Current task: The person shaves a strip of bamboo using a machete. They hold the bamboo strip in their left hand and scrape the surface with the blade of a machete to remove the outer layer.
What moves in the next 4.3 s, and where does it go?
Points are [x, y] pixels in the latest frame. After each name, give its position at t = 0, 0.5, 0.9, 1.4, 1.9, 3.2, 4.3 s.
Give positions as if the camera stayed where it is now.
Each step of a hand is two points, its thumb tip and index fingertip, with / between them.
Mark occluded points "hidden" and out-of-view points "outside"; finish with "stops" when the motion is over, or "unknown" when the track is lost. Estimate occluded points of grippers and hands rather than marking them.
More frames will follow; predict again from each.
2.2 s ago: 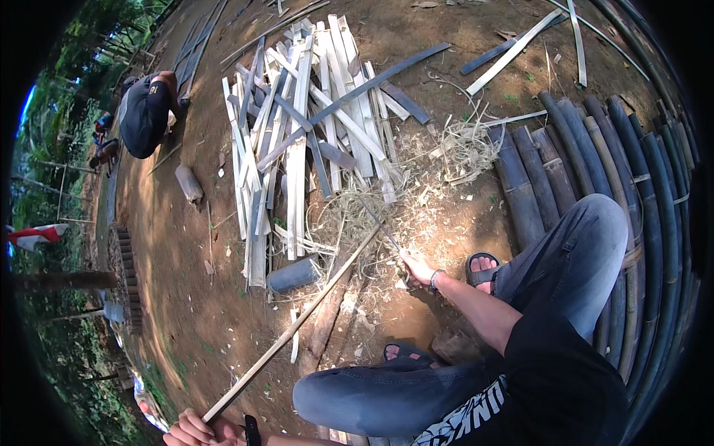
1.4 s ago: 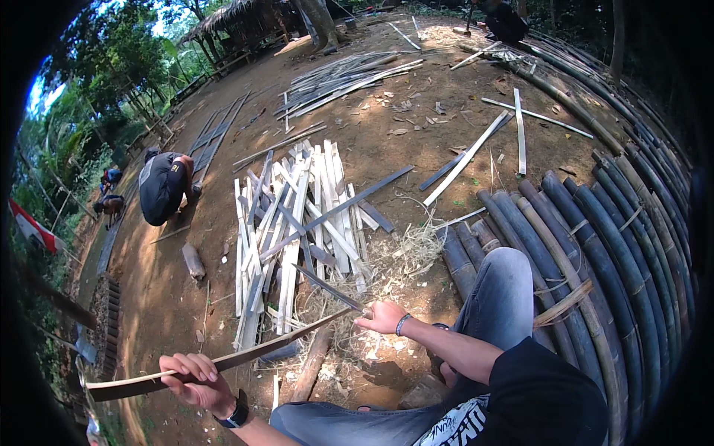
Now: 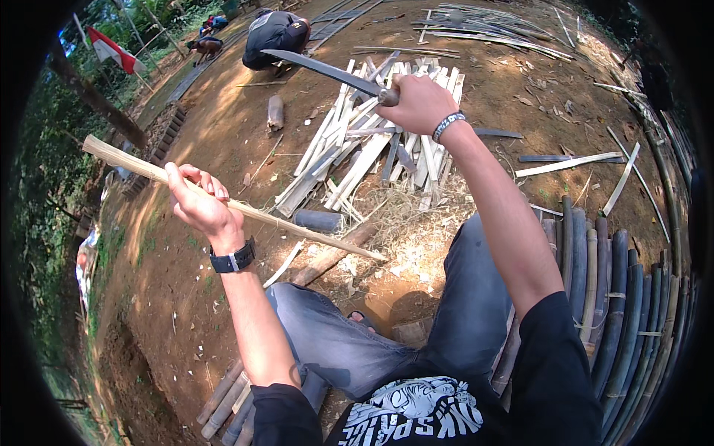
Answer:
long pale bamboo strip: [240, 206] [202, 254] [197, 287] [213, 290] [217, 298] [224, 262] [221, 270]
machete: [335, 74] [375, 125] [360, 200] [350, 251] [331, 264] [337, 254] [323, 262]
left hand: [163, 168]/[191, 170] [86, 261]/[114, 258] [92, 309]/[117, 301] [122, 325]/[147, 316] [127, 327]/[153, 323] [148, 289]/[186, 270] [138, 295]/[180, 290]
right hand: [384, 111]/[397, 104] [409, 166]/[419, 165] [392, 215]/[403, 207] [370, 260]/[388, 268] [354, 277]/[373, 285] [357, 286]/[370, 285] [346, 277]/[360, 301]

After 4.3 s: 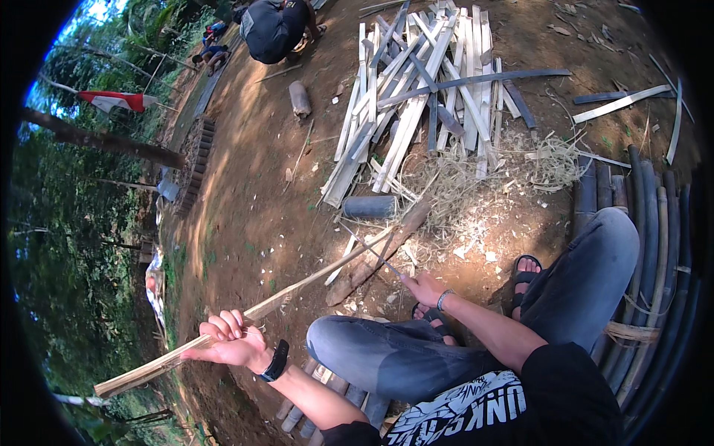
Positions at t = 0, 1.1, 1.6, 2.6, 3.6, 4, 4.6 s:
long pale bamboo strip: [259, 310] [279, 310] [275, 311] [276, 303] [267, 291] [272, 284] [276, 275]
machete: [379, 258] [394, 237] [378, 248] [402, 237] [401, 235] [399, 231] [411, 231]
left hand: [182, 355]/[221, 340] [192, 369]/[223, 357] [189, 364]/[220, 353] [187, 358]/[219, 348] [190, 325]/[222, 310] [190, 321]/[222, 308] [186, 313]/[218, 301]
right hand: [406, 272]/[424, 293] [410, 259]/[424, 276] [402, 269]/[417, 283] [413, 257]/[424, 275] [417, 252]/[429, 275] [422, 248]/[437, 269] [423, 244]/[436, 268]

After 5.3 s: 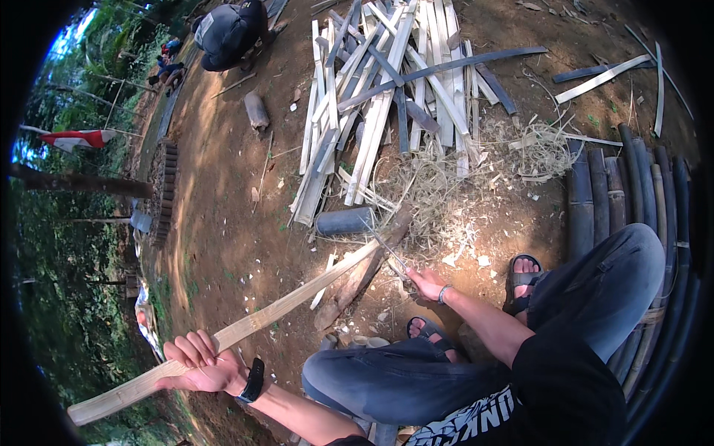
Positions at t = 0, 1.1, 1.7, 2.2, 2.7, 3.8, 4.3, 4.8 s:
long pale bamboo strip: [240, 329] [239, 328] [232, 307] [230, 295] [225, 297] [193, 289] [218, 255] [186, 244]
machete: [388, 251] [383, 256] [402, 256] [396, 253] [397, 250] [383, 246] [405, 232] [422, 233]
left hand: [158, 381]/[190, 362] [150, 373]/[185, 359] [141, 339]/[171, 330] [134, 323]/[164, 316] [132, 319]/[162, 314] [127, 295]/[163, 297] [120, 222]/[172, 224] [202, 236]/[231, 238]
right hand: [411, 265]/[424, 288] [407, 273]/[418, 295] [407, 265]/[417, 289] [401, 266]/[411, 291] [401, 264]/[409, 288] [406, 253]/[414, 277] [421, 250]/[425, 271] [444, 263]/[449, 264]

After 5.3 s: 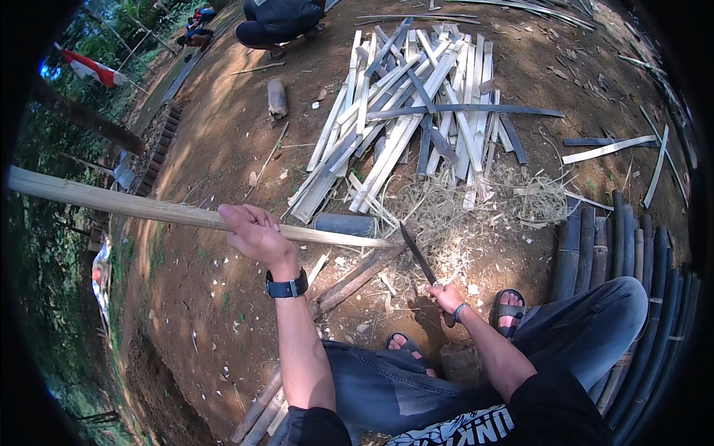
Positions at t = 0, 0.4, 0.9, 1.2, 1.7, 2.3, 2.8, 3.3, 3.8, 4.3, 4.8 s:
long pale bamboo strip: [212, 220] [211, 214] [222, 210] [224, 204] [226, 193] [224, 202] [241, 179] [231, 207] [229, 212] [232, 206] [235, 200]
machete: [419, 259] [391, 244] [397, 247] [394, 250] [400, 243] [424, 210] [406, 254] [408, 257] [419, 213] [431, 197] [403, 243]
right hand: [430, 286]/[438, 302] [410, 278]/[411, 297] [412, 282]/[410, 300] [416, 274]/[412, 291] [415, 277]/[416, 292] [432, 260]/[415, 277] [422, 283]/[422, 293] [419, 286]/[418, 304] [433, 253]/[419, 276] [433, 250]/[418, 271] [419, 276]/[413, 296]

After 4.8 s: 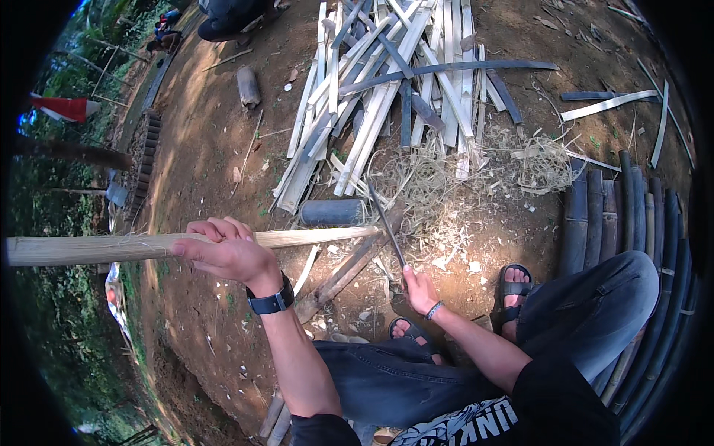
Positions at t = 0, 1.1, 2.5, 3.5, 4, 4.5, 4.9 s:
long pale bamboo strip: [181, 244] [176, 244] [186, 274] [180, 257] [185, 253] [184, 260] [187, 261]
machete: [389, 231] [397, 209] [397, 225] [385, 214] [403, 209] [387, 242] [383, 233]
left hand: [168, 245]/[212, 238] [170, 247]/[214, 240] [165, 284]/[204, 266] [163, 265]/[205, 253] [168, 257]/[215, 246] [166, 260]/[210, 247] [173, 265]/[216, 255]
right hand: [411, 265]/[408, 285] [406, 267]/[402, 286] [405, 257]/[414, 276] [407, 253]/[403, 283] [409, 252]/[401, 283] [400, 273]/[401, 298] [405, 263]/[402, 295]

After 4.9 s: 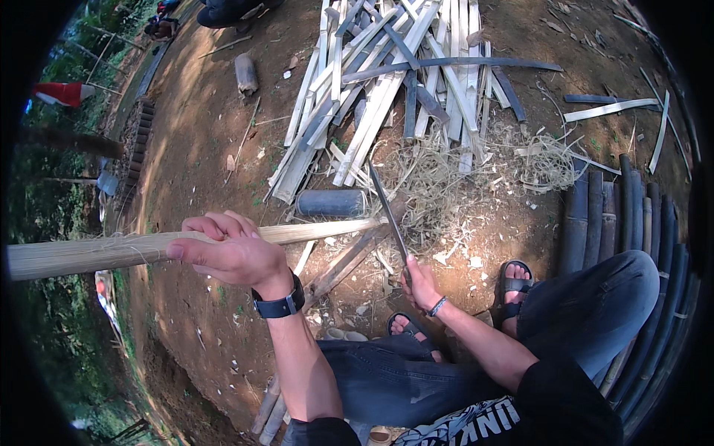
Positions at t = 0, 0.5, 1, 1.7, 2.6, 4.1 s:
long pale bamboo strip: [181, 243] [179, 235] [169, 226] [179, 240] [182, 225] [182, 194]
machete: [392, 221] [401, 219] [402, 242] [420, 204] [407, 217] [427, 196]
left hand: [164, 248]/[215, 236] [158, 239]/[214, 228] [154, 233]/[210, 221] [156, 253]/[212, 232] [160, 233]/[217, 218] [172, 203]/[232, 195]
right hand: [413, 254]/[408, 287] [408, 264]/[406, 289] [417, 265]/[419, 290] [424, 251]/[414, 278] [416, 261]/[409, 288] [433, 247]/[415, 273]

